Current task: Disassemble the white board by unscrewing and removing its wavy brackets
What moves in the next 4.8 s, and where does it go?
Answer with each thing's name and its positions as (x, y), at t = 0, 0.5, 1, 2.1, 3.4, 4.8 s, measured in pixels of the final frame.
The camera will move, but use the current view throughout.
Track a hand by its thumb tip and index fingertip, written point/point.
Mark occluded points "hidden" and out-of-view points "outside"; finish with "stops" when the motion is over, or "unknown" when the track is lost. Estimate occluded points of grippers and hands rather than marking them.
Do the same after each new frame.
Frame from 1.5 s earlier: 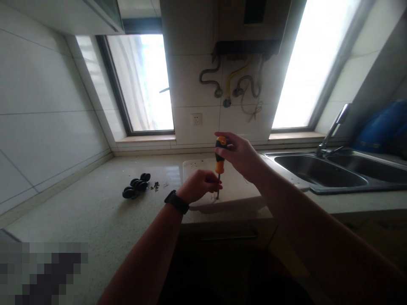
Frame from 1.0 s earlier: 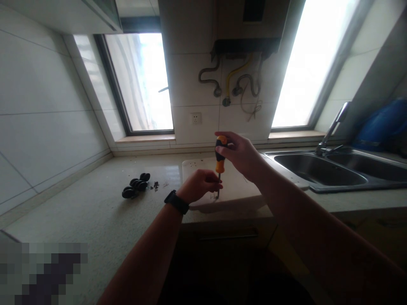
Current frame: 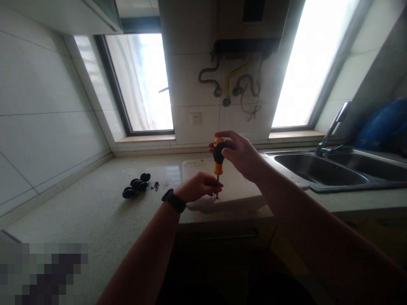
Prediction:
left hand: (222, 192)/(224, 189) (228, 191)/(216, 190) (224, 193)/(224, 189) (223, 191)/(222, 189) (226, 190)/(214, 188) (224, 193)/(223, 191)
right hand: (220, 153)/(215, 137) (211, 156)/(217, 140) (218, 159)/(217, 136) (218, 156)/(215, 138) (211, 153)/(214, 143) (212, 153)/(218, 137)

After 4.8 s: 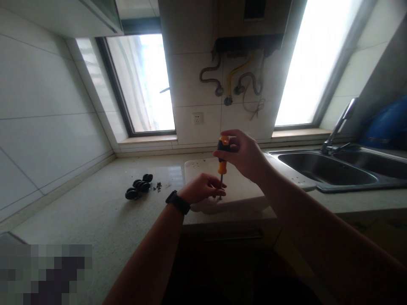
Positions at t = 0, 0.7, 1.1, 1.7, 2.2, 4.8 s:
orange and black screwdriver: (223, 164) (221, 162) (224, 160) (275, 182) (285, 212) hidden
left hand: (227, 195)/(226, 193) (229, 191)/(216, 189) (227, 193)/(226, 189) (221, 198)/(225, 200) (221, 197)/(219, 197) (224, 197)/(221, 192)
right hand: (214, 154)/(220, 137) (213, 155)/(218, 138) (219, 150)/(220, 133) (270, 169)/(273, 153) (276, 202)/(275, 190) unknown

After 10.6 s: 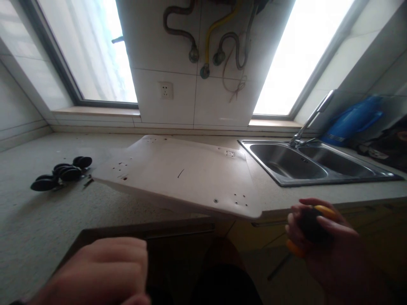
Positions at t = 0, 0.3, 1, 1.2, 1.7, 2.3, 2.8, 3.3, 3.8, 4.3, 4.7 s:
orange and black screwdriver: (304, 236) (323, 185) (250, 160) (247, 161) (229, 160) (224, 159) (228, 158) (231, 158) (233, 155) (228, 155) (233, 154)
right hand: (311, 212)/(306, 204) (370, 159)/(356, 156) (265, 128)/(264, 129) (258, 129)/(260, 130) (218, 145)/(230, 130) (226, 143)/(229, 107) (213, 148)/(227, 116) (216, 150)/(222, 123) (218, 139)/(229, 132) (224, 149)/(224, 121) (210, 144)/(227, 125)

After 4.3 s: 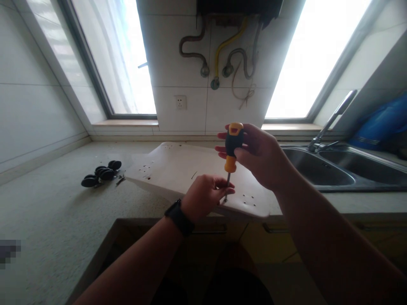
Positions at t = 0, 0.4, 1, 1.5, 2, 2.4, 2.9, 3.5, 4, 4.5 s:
orange and black screwdriver: (232, 158) (236, 158) (235, 159) (237, 156) (234, 155) (237, 155) (232, 155) (225, 154) (231, 154) (239, 153)
left hand: (237, 191)/(237, 191) (244, 191)/(227, 192) (237, 193)/(236, 194) (244, 193)/(226, 190) (237, 190)/(234, 190) (245, 193)/(225, 189) (235, 191)/(238, 188) (242, 187)/(222, 184) (235, 187)/(238, 184) (246, 186)/(226, 185)
right hand: (229, 153)/(228, 132) (217, 150)/(232, 134) (231, 159)/(226, 130) (224, 144)/(232, 128) (230, 151)/(228, 125) (221, 145)/(228, 127) (227, 151)/(228, 125) (222, 145)/(227, 127) (236, 145)/(236, 128) (224, 143)/(236, 127)

